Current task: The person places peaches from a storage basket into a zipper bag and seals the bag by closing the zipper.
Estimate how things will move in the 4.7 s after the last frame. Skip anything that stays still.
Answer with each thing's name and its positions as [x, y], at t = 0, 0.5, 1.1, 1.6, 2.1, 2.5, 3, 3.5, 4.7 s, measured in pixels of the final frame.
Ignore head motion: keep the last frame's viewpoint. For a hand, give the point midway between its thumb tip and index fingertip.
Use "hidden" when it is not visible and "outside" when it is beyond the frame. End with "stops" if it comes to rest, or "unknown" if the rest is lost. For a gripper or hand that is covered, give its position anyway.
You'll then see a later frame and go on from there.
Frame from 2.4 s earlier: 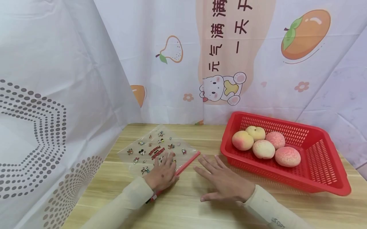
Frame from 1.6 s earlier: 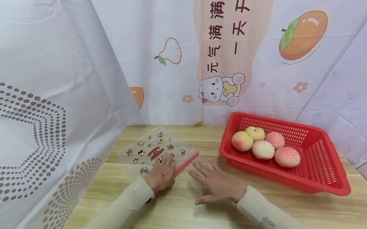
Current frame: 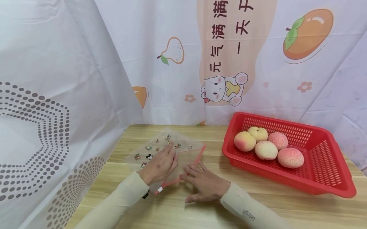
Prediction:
clear zipper bag with red trim: [165, 156] [167, 158] [168, 156] stops
left hand: [172, 161] [167, 148] [163, 145] [169, 147] stops
right hand: [181, 191] [185, 195] [191, 192] [192, 181] [202, 172] [211, 166] [225, 155] [238, 148] [258, 138]

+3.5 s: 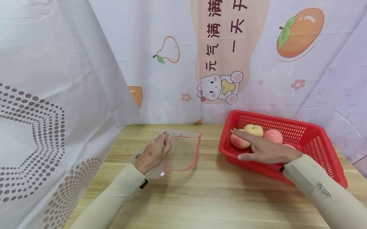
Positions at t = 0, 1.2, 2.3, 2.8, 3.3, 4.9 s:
right hand: [234, 146] [254, 135] [259, 134] [265, 136] [269, 138] unknown

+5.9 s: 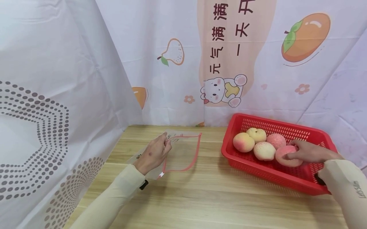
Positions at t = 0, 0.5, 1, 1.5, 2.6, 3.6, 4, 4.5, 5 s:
pink and cream peach: hidden [286, 154] [281, 150] [277, 149] [265, 148] [255, 146] [250, 147] [243, 147] [237, 149]

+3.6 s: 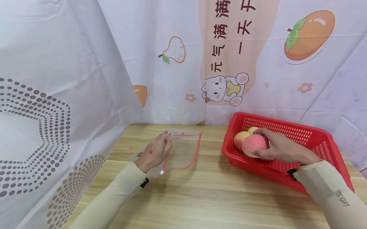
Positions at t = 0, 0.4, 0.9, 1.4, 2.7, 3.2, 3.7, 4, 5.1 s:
pink and cream peach: [256, 146] [251, 146] [243, 147] [238, 148] [222, 148] [217, 150] [209, 152] [204, 153] [195, 156]
right hand: [253, 146] [248, 146] [241, 147] [235, 149] [220, 149] [214, 151] [207, 154] [201, 155] [190, 158]

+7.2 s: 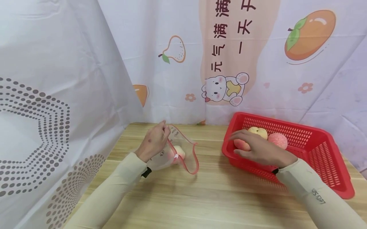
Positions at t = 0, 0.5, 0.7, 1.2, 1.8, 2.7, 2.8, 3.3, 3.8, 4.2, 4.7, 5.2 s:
left hand: [166, 130] [165, 131] [165, 133] [164, 136] [164, 139] stops
right hand: [232, 149] [245, 144] [249, 142] [252, 140] [253, 140] [257, 140] [257, 140] [263, 141] [268, 141] [272, 139] [275, 138] [277, 138]

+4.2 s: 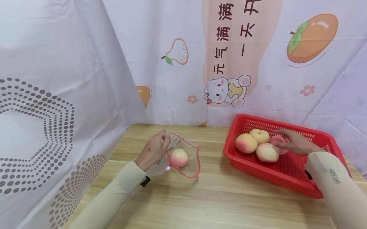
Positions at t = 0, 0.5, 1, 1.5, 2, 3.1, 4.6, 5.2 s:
pink speckled peach: [279, 144] [279, 144] [279, 145] [279, 145] [279, 144] [284, 141] [279, 134] [272, 132]
right hand: [274, 141] [277, 140] [279, 140] [281, 141] [280, 141] [286, 137] [280, 131] [273, 129]

